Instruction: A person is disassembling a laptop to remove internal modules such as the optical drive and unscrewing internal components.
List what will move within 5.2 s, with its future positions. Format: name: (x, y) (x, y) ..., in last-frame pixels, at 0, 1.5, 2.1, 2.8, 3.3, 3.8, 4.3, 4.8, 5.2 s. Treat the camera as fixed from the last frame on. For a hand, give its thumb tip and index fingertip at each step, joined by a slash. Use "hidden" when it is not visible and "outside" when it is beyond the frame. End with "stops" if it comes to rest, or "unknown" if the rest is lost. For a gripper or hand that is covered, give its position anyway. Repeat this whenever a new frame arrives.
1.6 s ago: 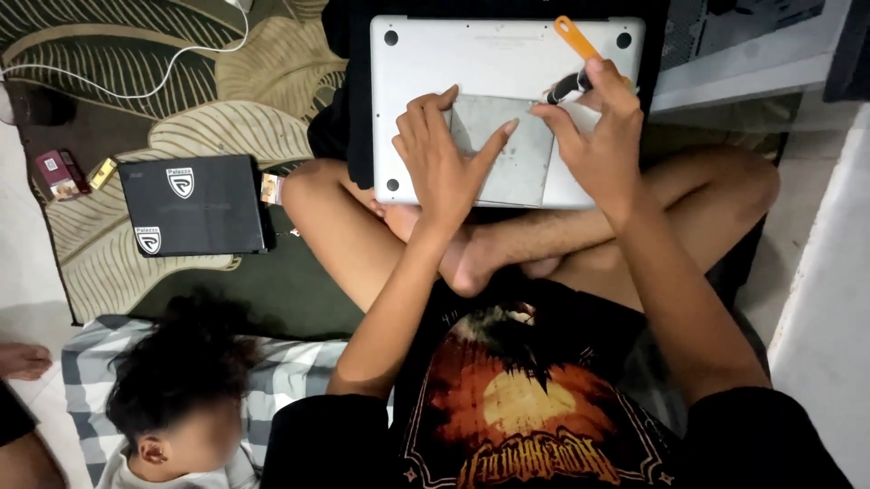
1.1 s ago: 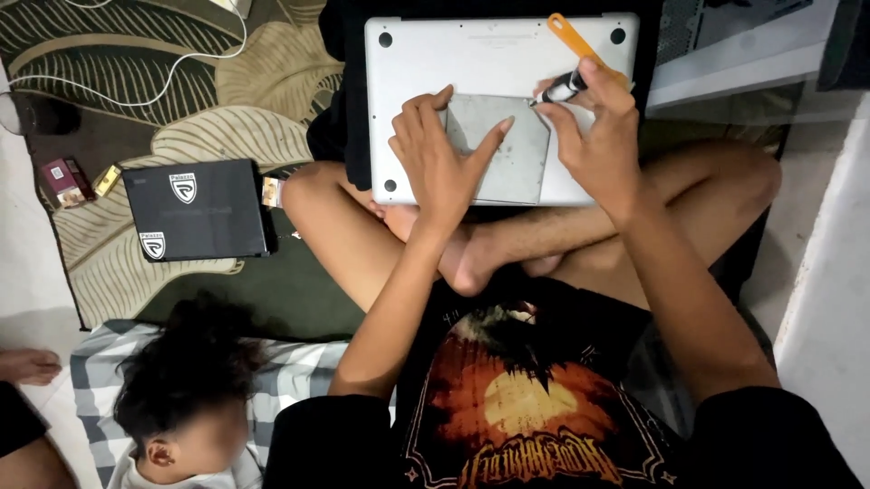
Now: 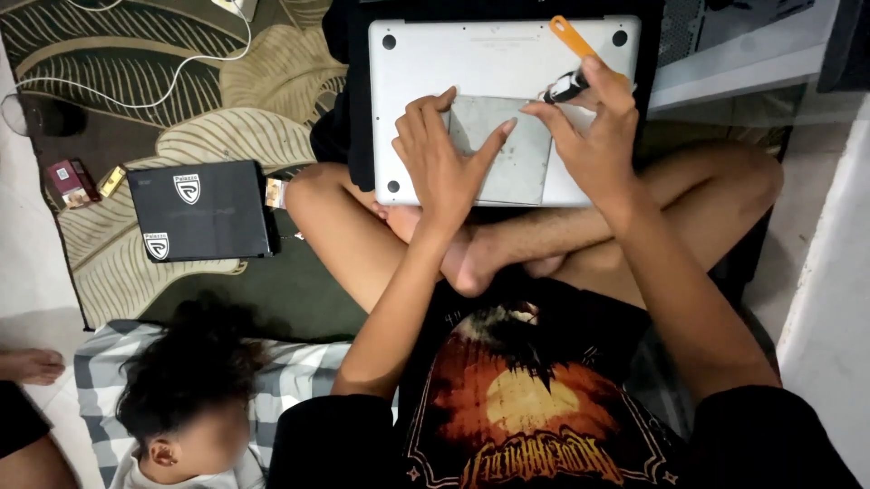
black and white screwdriver: (567, 87) (562, 93) (552, 88) (557, 86) (654, 63) (659, 215) (633, 229) (635, 233) (621, 243)
left hand: (512, 124)/(450, 93) (511, 123)/(446, 93) (512, 123)/(449, 93) (511, 123)/(450, 93) (513, 123)/(452, 93) (506, 68)/(451, 42) outside outside outside
right hand: (535, 100)/(598, 66) (537, 106)/(578, 72) (545, 99)/(574, 70) (546, 107)/(572, 65) (607, 93)/(721, 41) (633, 220)/(688, 187) (620, 234)/(648, 205) (630, 213)/(623, 229) (607, 241)/(631, 215)

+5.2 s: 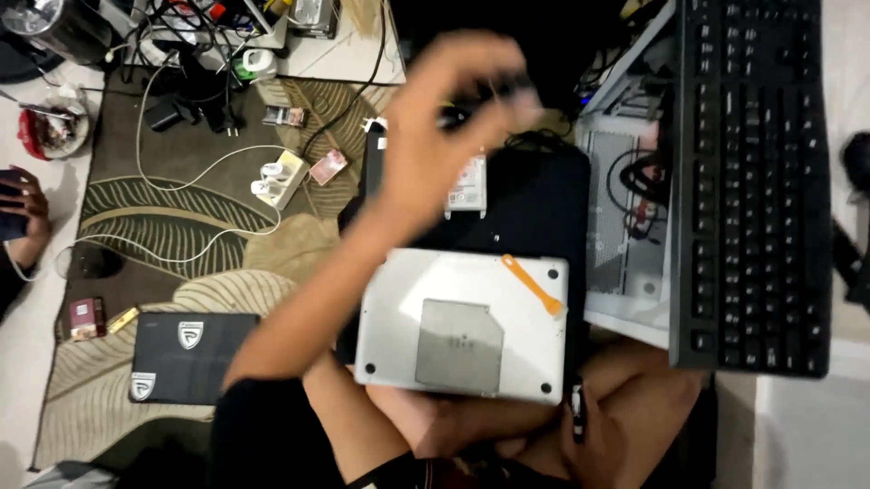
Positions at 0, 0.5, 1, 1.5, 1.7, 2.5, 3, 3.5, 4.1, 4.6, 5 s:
black and white screwdriver: (578, 412) (582, 400) (585, 416) (592, 418) (595, 418) (572, 227) (575, 268) (566, 272) (492, 297) (473, 298) (486, 280)
small metal cylinder with black top: (500, 92) (552, 391) (557, 452) (559, 459) (555, 434) (423, 288) (425, 343) (417, 353) (358, 131) hidden hidden
left hand: (526, 113)/(517, 68) (565, 406)/(561, 369) (564, 467)/(568, 423) (560, 465)/(567, 432) (556, 451)/(557, 406) (438, 297)/(418, 276) (440, 354)/(417, 329) (435, 360)/(412, 333) (399, 127)/(373, 125) unknown
right hand: (567, 409)/(583, 386) (574, 403)/(592, 376) (576, 407)/(584, 405) (570, 404)/(588, 394) (582, 403)/(599, 386) (572, 237)/(572, 213) (572, 281)/(575, 254) (565, 285)/(568, 258) (495, 309)/(491, 285) (476, 312)/(475, 291) (490, 293)/(489, 271)

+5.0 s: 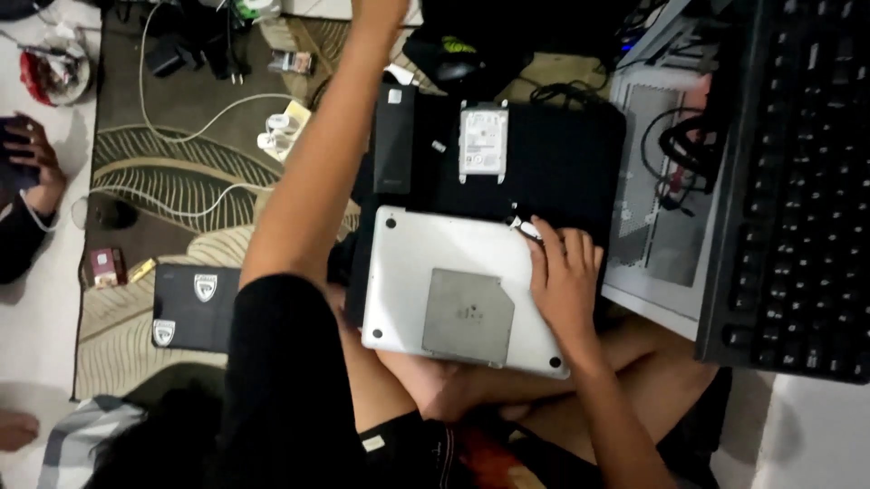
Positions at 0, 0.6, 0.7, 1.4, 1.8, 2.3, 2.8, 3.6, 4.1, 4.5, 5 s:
black and white screwdriver: (527, 228) (555, 231) (561, 226) (479, 114) (577, 197) (579, 303) (569, 313) (554, 314) (599, 327) (595, 328) (574, 316)
grey metal optical drive: (468, 316) (487, 302) (487, 304) (479, 292) (491, 288) (530, 297) (525, 296) (521, 298) (521, 294) stops
small silver metal bracket: (438, 145) (438, 145) (438, 145) hidden hidden (550, 314) (539, 318) (525, 318) (555, 321) (546, 317) (533, 304)
right hand: (530, 242)/(531, 219) (564, 238)/(564, 225) (567, 231)/(571, 214) (480, 124)/(485, 121) (545, 194)/(560, 187) (540, 278)/(542, 276) (536, 283)/(534, 275) (533, 283)/(530, 280) (562, 290)/(553, 273) (556, 294)/(552, 278) (540, 291)/(550, 281)

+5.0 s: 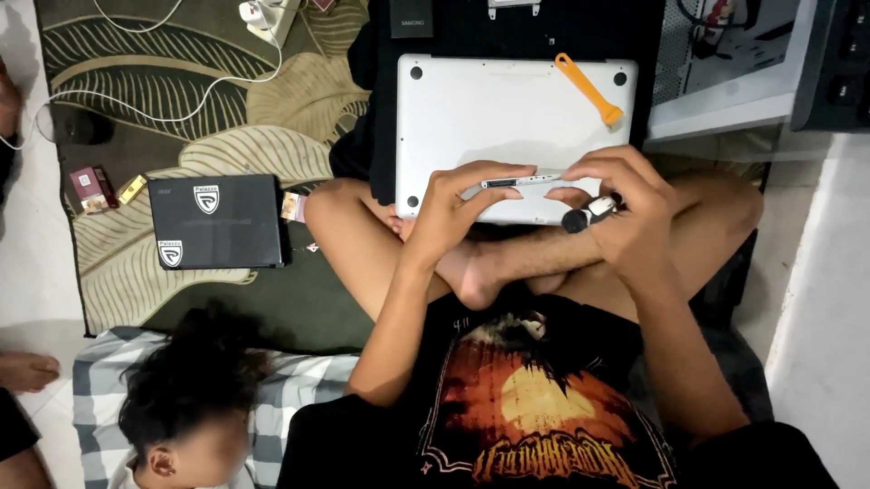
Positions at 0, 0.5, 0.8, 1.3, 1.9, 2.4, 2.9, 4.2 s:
black and white screwdriver: (594, 212) (567, 211) (571, 216) (570, 218) (619, 97) (523, 10) (511, 5) (609, 128)
small silver metal bracket: (555, 177) (536, 182) (534, 185) (534, 187) hidden hidden hidden hidden
left hand: (514, 194)/(524, 175) (521, 199)/(526, 178) (524, 200)/(525, 180) (522, 199)/(524, 182) (522, 205)/(523, 185) (522, 211)/(521, 181) (510, 204)/(520, 176) (505, 155)/(511, 146)
right hand: (554, 188)/(566, 175) (537, 191)/(542, 171) (538, 193)/(537, 181) (534, 194)/(534, 177) (599, 101)/(581, 92) (496, 19)/outside (485, 16)/(483, 1) (585, 134)/(623, 92)

